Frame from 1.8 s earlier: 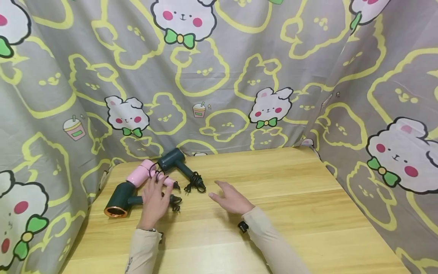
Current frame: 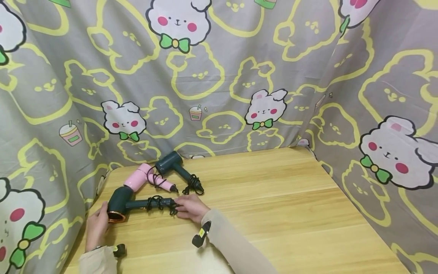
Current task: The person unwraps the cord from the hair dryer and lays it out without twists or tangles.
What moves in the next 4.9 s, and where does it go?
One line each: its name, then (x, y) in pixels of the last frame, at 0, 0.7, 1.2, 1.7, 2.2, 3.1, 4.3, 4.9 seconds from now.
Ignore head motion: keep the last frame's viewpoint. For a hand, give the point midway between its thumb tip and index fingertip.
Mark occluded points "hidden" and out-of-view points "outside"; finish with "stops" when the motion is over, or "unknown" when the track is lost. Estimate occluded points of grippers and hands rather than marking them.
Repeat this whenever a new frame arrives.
dark green hair dryer with copper ring and black cord: (128, 204) (131, 202) (134, 199) (145, 193) (159, 187) (182, 179) (180, 182) (180, 182)
left hand: (101, 206) (107, 203) (112, 200) (124, 194) (138, 188) (167, 175) (176, 181) (177, 182)
right hand: (174, 202) (171, 200) (173, 193) (184, 187) (197, 181) (221, 172) stops

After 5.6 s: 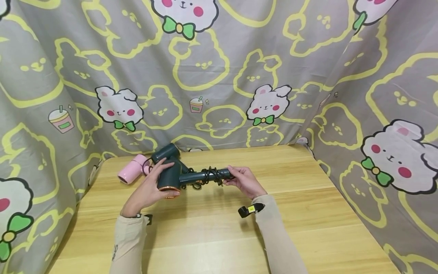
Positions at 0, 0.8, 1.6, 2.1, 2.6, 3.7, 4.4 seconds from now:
right hand: (225, 171) (225, 172) (223, 172) (230, 168) (221, 187) (236, 165) (233, 166)

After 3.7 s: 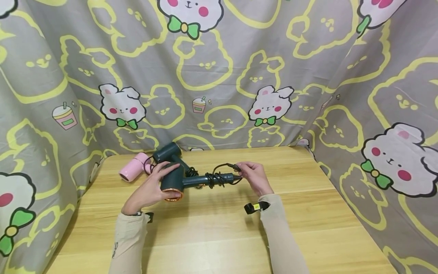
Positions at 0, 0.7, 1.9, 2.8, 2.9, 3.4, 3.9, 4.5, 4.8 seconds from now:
right hand: (238, 165) (235, 166) (239, 192) (239, 196) (239, 195) (242, 183) (243, 173) (242, 163) (242, 159)

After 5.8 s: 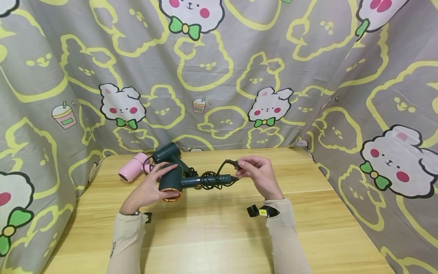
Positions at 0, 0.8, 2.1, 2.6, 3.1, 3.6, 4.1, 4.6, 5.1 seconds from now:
right hand: (238, 163) (235, 183) (236, 196) (235, 190) (239, 178) (242, 167) (243, 158) (244, 157) (241, 166)

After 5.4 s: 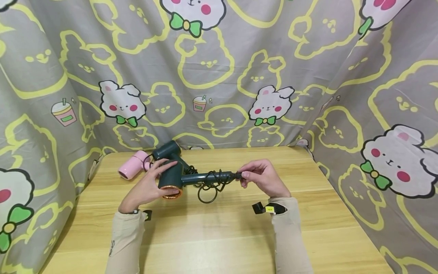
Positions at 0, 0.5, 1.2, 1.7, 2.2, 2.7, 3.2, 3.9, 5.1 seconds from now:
right hand: (240, 175) (238, 184) (240, 184) (242, 177) (243, 172) (243, 161) (245, 154) (246, 151) (240, 168)

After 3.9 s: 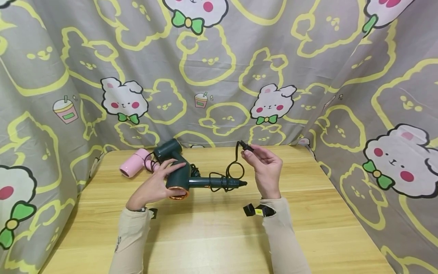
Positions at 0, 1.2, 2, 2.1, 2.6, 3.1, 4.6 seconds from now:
dark green hair dryer with copper ring and black cord: (190, 182) (181, 173) (177, 171) (177, 171) (177, 171) (178, 172) (183, 177)
left hand: (185, 180) (175, 173) (171, 171) (170, 171) (169, 170) (172, 171) (177, 177)
right hand: (247, 149) (241, 167) (234, 175) (234, 175) (229, 180) (230, 176) (241, 156)

